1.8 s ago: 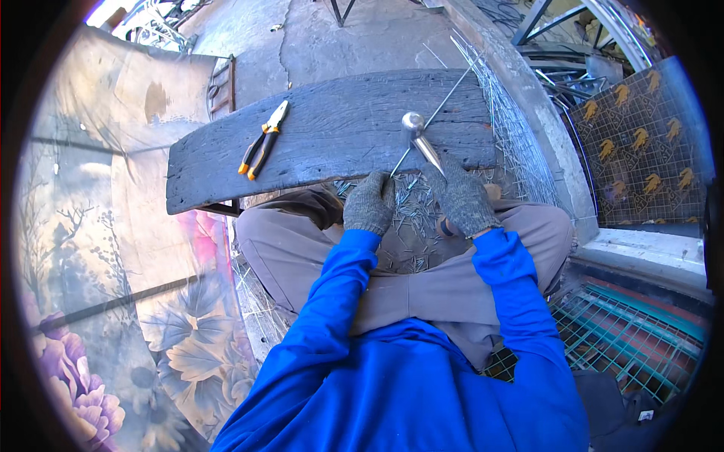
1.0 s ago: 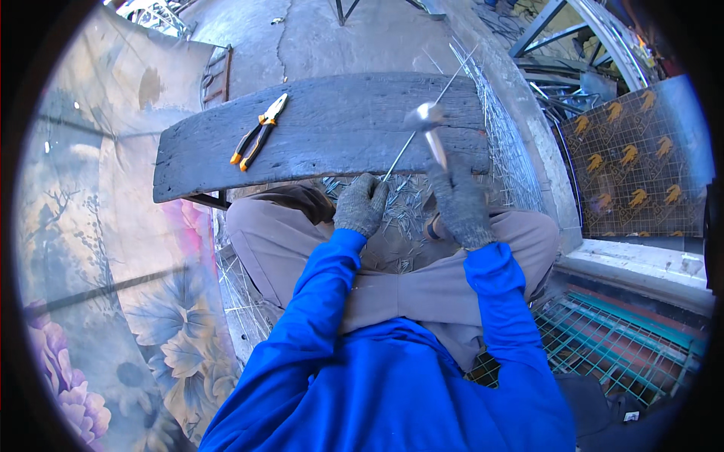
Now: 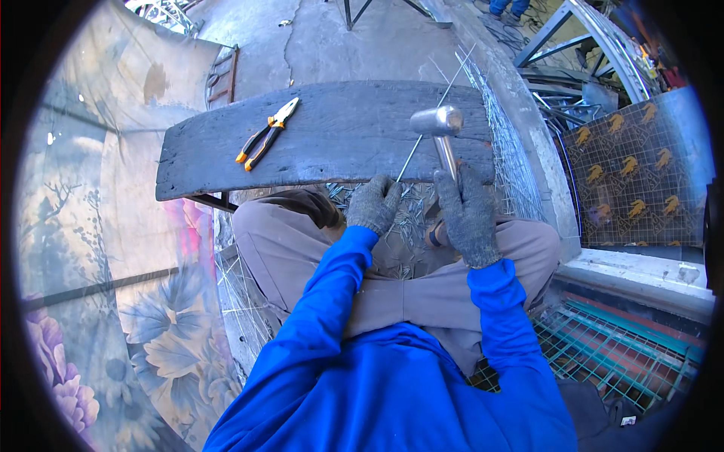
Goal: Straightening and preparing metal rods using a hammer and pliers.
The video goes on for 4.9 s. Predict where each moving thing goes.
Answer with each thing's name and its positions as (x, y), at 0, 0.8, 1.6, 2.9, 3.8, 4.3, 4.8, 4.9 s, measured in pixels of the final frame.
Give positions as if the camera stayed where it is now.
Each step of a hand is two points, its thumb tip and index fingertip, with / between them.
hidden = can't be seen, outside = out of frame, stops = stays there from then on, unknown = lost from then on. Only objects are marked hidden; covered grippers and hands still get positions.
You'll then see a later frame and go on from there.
steel hammer: (446, 155) (424, 175) (450, 162) (427, 159) (435, 151) (439, 133) (442, 117) (433, 129)
thin metal rod: (430, 120) (430, 109) (436, 125) (417, 135) (418, 141) stops
left hand: (398, 188)/(389, 189) (399, 185)/(389, 191) (431, 177)/(436, 192) (403, 231)/(398, 226) (405, 234)/(395, 233) stops
right hand: (439, 178)/(446, 171) (424, 202)/(434, 188) (449, 185)/(456, 184) (425, 184)/(432, 181) (443, 168)/(449, 168) (443, 156)/(449, 154) (440, 138)/(449, 138) (434, 147)/(443, 146)

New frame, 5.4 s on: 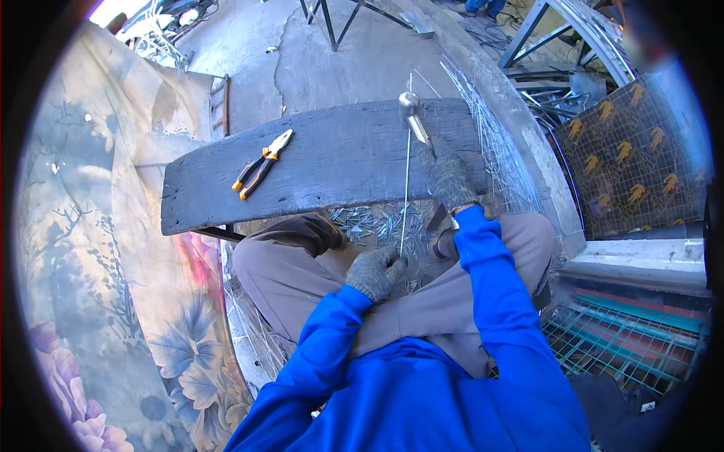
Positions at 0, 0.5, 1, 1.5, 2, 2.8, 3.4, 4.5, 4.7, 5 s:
steel hammer: (419, 130) (437, 143) (436, 149) (437, 150) (436, 151) (438, 156) (414, 179) (439, 169) stops
thin metal rod: (407, 164) (407, 163) (421, 140) (437, 129) (418, 145) (410, 133) (405, 132) (409, 137) (410, 135) (404, 148)
left hand: (406, 261)/(394, 260) (407, 260)/(400, 263) (421, 180)/(417, 205) (433, 153)/(429, 181) (421, 211)/(418, 224) (413, 219)/(403, 219) (411, 215)/(404, 219) (402, 170)/(403, 195) (402, 160)/(406, 189) (398, 187)/(402, 210)
right hand: (421, 145)/(430, 144) (437, 160)/(441, 164) (435, 164)/(440, 169) (436, 166)/(441, 171) (435, 165)/(440, 172) (433, 179)/(436, 175) (419, 200)/(427, 191) (434, 188)/(437, 191) (428, 188)/(429, 192) (430, 189)/(431, 194)

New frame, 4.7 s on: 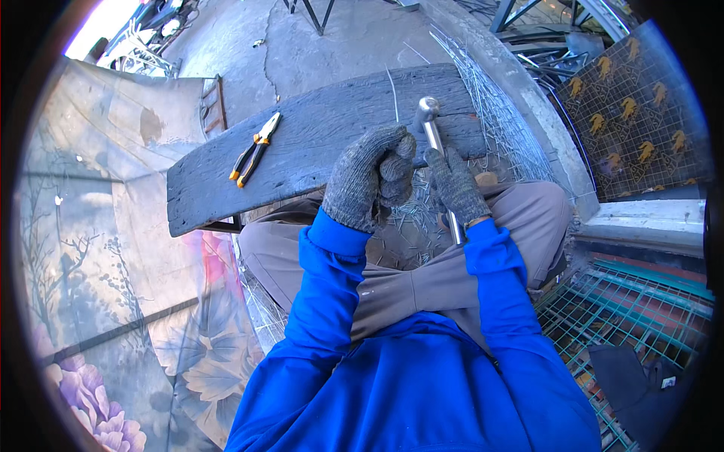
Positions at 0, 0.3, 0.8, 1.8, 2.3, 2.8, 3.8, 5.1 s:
steel hammer: (434, 138) (434, 139) (434, 134) (419, 142) (414, 150) (414, 162) (442, 120) (451, 128)
thin metal rod: (395, 101) (395, 116) (397, 116) (395, 103) (397, 97) (395, 96) (406, 119) (395, 110)
left hand: (391, 127)/(397, 156) (393, 156)/(399, 179) (403, 201)/(403, 210) (403, 187)/(402, 194) (408, 178)/(408, 182) (407, 175)/(406, 180) (405, 186)/(423, 215) (411, 184)/(411, 187)
right hand: (430, 158)/(432, 161) (433, 159)/(435, 164) (436, 151)/(439, 158) (423, 165)/(430, 163) (420, 172)/(428, 167) (418, 185)/(426, 178) (440, 134)/(444, 147) (448, 131)/(444, 146)

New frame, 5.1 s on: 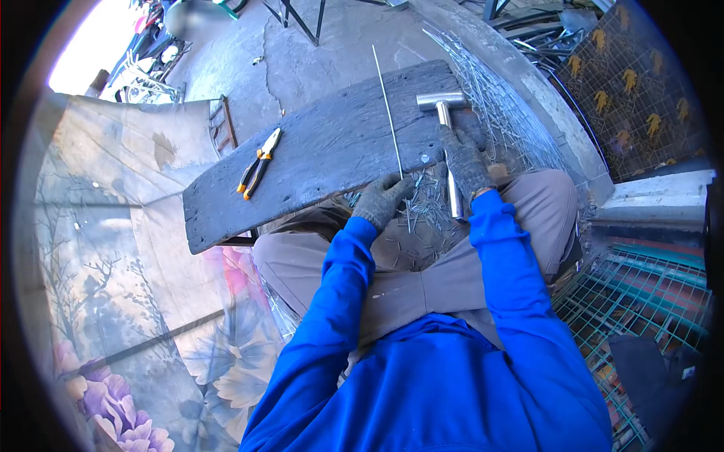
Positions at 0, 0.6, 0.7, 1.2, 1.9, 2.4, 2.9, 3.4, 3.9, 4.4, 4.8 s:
steel hammer: (446, 124) (449, 125) (448, 126) (447, 125) (453, 126) (452, 126) (452, 125) (434, 110) (416, 101) (413, 100) (409, 123)
thin metal rod: (389, 114) (295, 96) (279, 138) (366, 163) (438, 192) (389, 181) (391, 187) (393, 163) stops
left hand: (413, 184)/(414, 187) (335, 98)/(341, 91) (319, 100)/(327, 92) (382, 205)/(382, 187) (463, 291)/(449, 164) (368, 194)/(400, 186) (395, 260)/(393, 242) (394, 257)/(390, 239) (393, 258)/(388, 242) stops
right hand: (442, 128)/(441, 144) (441, 129)/(441, 143) (441, 131)/(440, 144) (441, 132)/(439, 145) (447, 134)/(447, 147) (445, 134)/(446, 149) (445, 132)/(444, 147) (432, 126)/(441, 135) (417, 116)/(429, 107) (416, 118)/(424, 102) (412, 142)/(423, 129)

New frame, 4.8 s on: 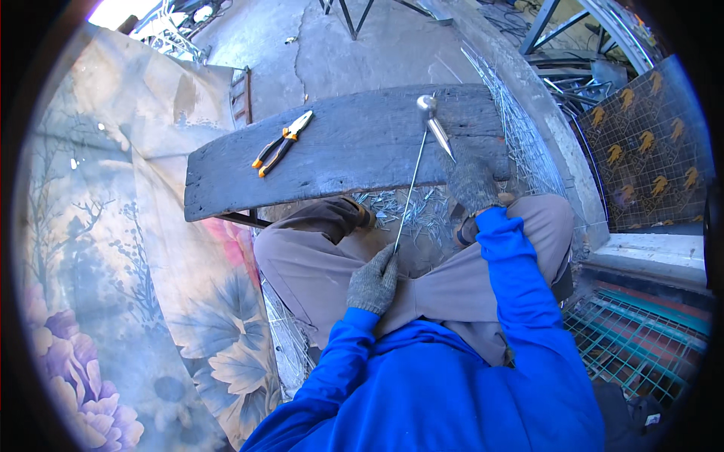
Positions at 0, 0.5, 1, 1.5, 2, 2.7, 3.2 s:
steel hammer: (440, 136) (442, 113) (441, 111) (453, 114) (446, 131) (473, 131) (474, 129)
thin metal rod: (415, 173) (410, 173) (410, 172) (413, 173) (410, 178) (457, 172) (488, 151)
left hand: (395, 262)/(393, 247) (392, 262)/(389, 248) (392, 262)/(387, 246) (393, 262)/(387, 247) (390, 260)/(385, 247) (439, 182)/(462, 198) (477, 135)/(505, 145)
right hand: (439, 155)/(450, 144) (440, 132)/(450, 120) (444, 127)/(452, 122) (451, 130)/(461, 117) (447, 146)/(454, 139) (466, 142)/(472, 148) (469, 141)/(469, 147)

